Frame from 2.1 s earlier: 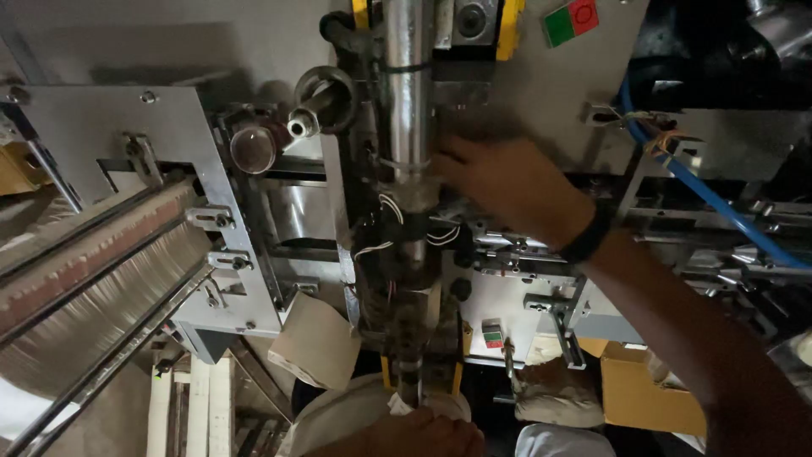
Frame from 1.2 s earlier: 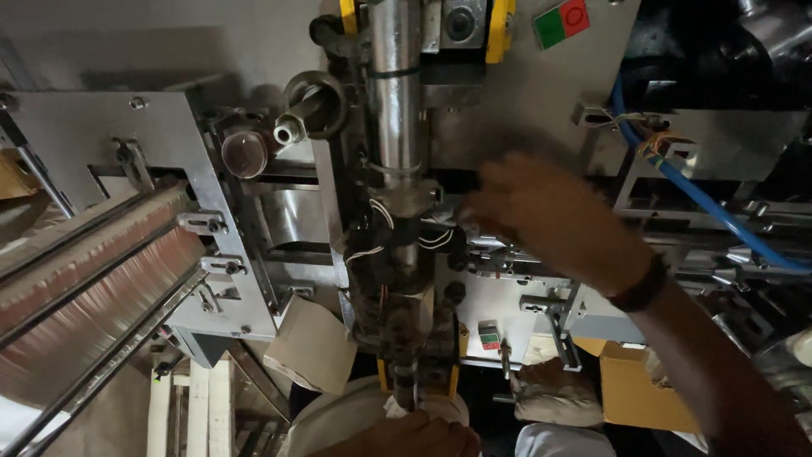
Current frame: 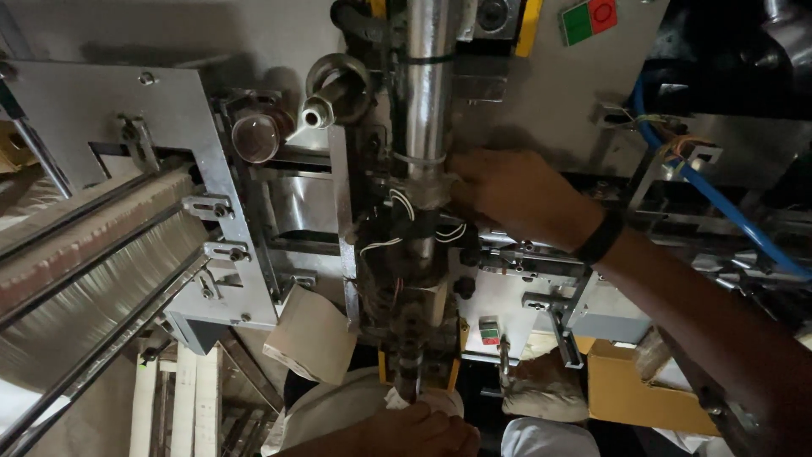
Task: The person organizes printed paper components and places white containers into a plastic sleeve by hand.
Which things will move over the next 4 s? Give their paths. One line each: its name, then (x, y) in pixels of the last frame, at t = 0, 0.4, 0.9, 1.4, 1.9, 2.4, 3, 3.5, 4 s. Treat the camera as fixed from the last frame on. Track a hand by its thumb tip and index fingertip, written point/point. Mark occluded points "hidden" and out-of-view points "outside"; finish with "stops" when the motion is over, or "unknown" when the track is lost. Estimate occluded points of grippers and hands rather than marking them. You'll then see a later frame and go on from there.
crumpled white paper scrap: (396, 399) (394, 400) (392, 398) (392, 399) (414, 449) outside outside outside outside
torn white paper piece: hidden hidden hidden (496, 181) outside outside hidden hidden hidden
left hand: (457, 454)/(471, 436) (452, 451)/(470, 438) outside/(470, 434) outside/(467, 434) outside outside outside outside outside
right hand: (470, 210)/(454, 188) (476, 207)/(459, 198) (451, 203)/(450, 184) (512, 168)/(492, 147) outside/(542, 426) outside (471, 391)/(481, 372) outside/(365, 450) outside

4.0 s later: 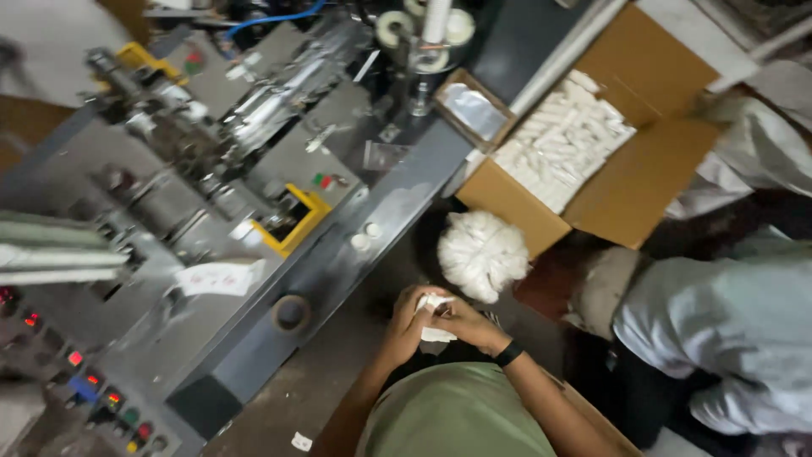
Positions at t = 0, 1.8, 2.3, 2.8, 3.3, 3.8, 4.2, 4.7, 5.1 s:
stack of nested white paper cups: (436, 20) (436, 20) (436, 20) outside outside (379, 131) (335, 155) stops
right hand: (427, 321)/(422, 314) (532, 202)/(526, 197) (456, 137)/(457, 142) (435, 35)/(432, 12) outside (363, 144)/(350, 115) (356, 151)/(354, 141) outside (500, 34)/(498, 36)

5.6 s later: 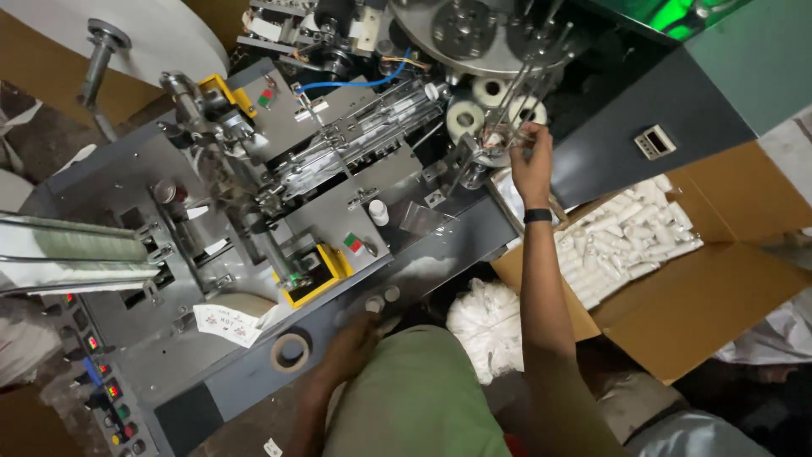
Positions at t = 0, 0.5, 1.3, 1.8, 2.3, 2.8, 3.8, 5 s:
crushed white paper cup: hidden hidden (462, 125) (462, 125) (445, 93) (402, 259) (360, 269) (635, 346)
left hand: (378, 336)/(377, 320) (375, 335)/(370, 320) (378, 332)/(372, 314) (419, 162)/(412, 167) (454, 96)/(436, 99) (398, 262)/(392, 252) (351, 308)/(327, 280) (349, 279)/(316, 264)
right hand: (516, 147)/(524, 129) (512, 144)/(521, 125) (506, 148)/(510, 129) (496, 209)/(513, 199) (515, 363)/(510, 356) (469, 302)/(468, 296) (374, 294)/(368, 277) (633, 357)/(656, 361)

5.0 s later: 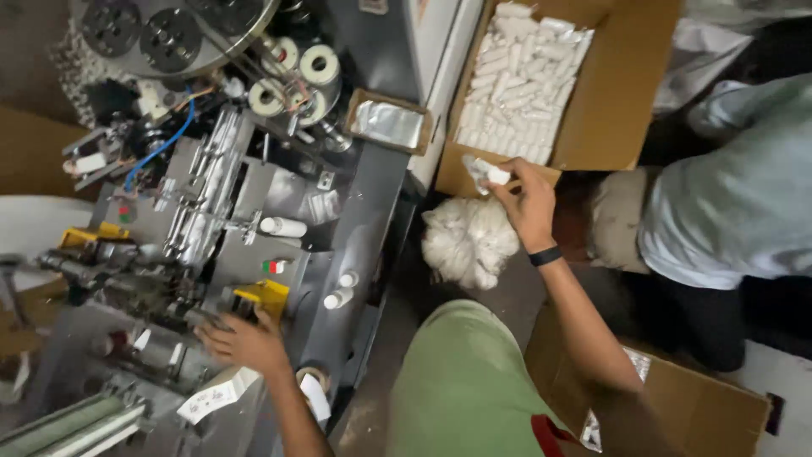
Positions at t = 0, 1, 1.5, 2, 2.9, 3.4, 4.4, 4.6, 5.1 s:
crushed white paper cup: (486, 173) (640, 125) (668, 79) hidden hidden hidden hidden hidden hidden
thick stack of printed cup blanks: (218, 394) (218, 394) (218, 394) (218, 394) (218, 394) (207, 390) (186, 431) stops
right hand: (488, 183)/(507, 171) (648, 122)/(642, 123) (674, 90)/(672, 96) (520, 237)/(518, 234) (317, 353)/(305, 349) (213, 410)/(194, 400) outside outside outside

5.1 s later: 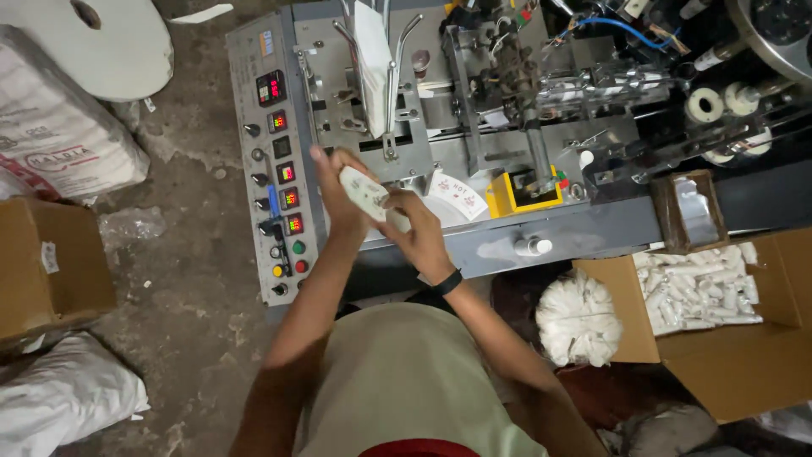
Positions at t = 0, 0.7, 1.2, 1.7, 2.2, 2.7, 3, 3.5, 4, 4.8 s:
thin stack of printed cup blanks: (370, 198) (395, 225) (390, 226) (382, 227) (394, 220) (398, 215) (398, 215) (406, 218) (395, 219) (407, 224)
single printed cup blank: (431, 266) (431, 266) (431, 266) (431, 266) (427, 270) (426, 278) (424, 232) hidden hidden hidden
left hand: (327, 156)/(358, 179) (385, 238)/(390, 218) (342, 147)/(378, 168) (346, 166)/(372, 177) (376, 238)/(384, 221) (427, 272)/(424, 256) (421, 234)/(419, 230) (401, 218)/(400, 219) (406, 220)/(405, 226) (347, 127)/(382, 167)
right hand: (388, 219)/(392, 207) (464, 212)/(464, 193) (388, 234)/(382, 188) (390, 222)/(398, 204) (434, 276)/(427, 258) (437, 263)/(439, 242) (439, 245)/(458, 219) (460, 221)/(472, 195) (462, 216)/(470, 192) (404, 211)/(408, 204)

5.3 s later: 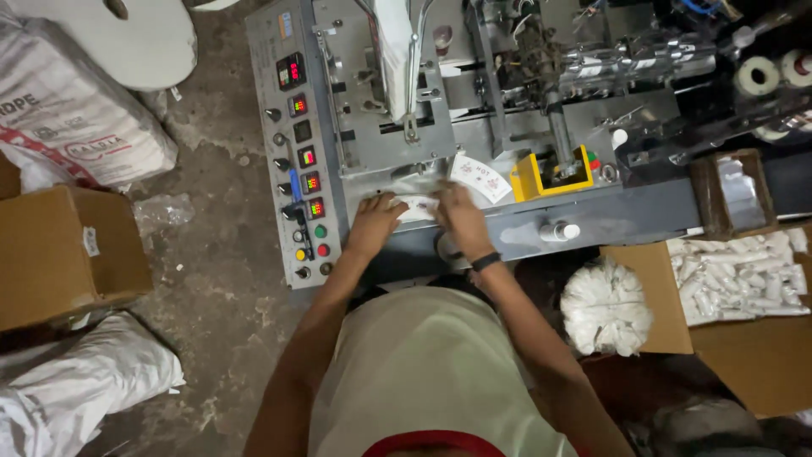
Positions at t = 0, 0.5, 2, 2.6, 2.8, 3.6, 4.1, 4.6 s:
thick stack of printed cup blanks: (480, 178) (478, 174) (473, 171) (492, 165) (492, 167) (495, 165) (495, 164) (506, 165)
thin stack of printed cup blanks: (410, 207) (415, 204) (413, 202) (419, 191) (416, 191) (408, 199) stops
left hand: (397, 223)/(404, 206) (408, 220)/(410, 198) (401, 216)/(409, 204) (408, 208)/(414, 191) (399, 209)/(403, 191) (342, 264)/(332, 252) (333, 256)/(321, 245) (343, 235)/(328, 229)
right hand: (438, 211)/(439, 193) (484, 196)/(490, 174) (476, 193)/(477, 168) (498, 185)/(510, 162) (503, 186)/(514, 167) (482, 184)/(488, 169) (500, 175)/(506, 163) (612, 102)/(616, 92)

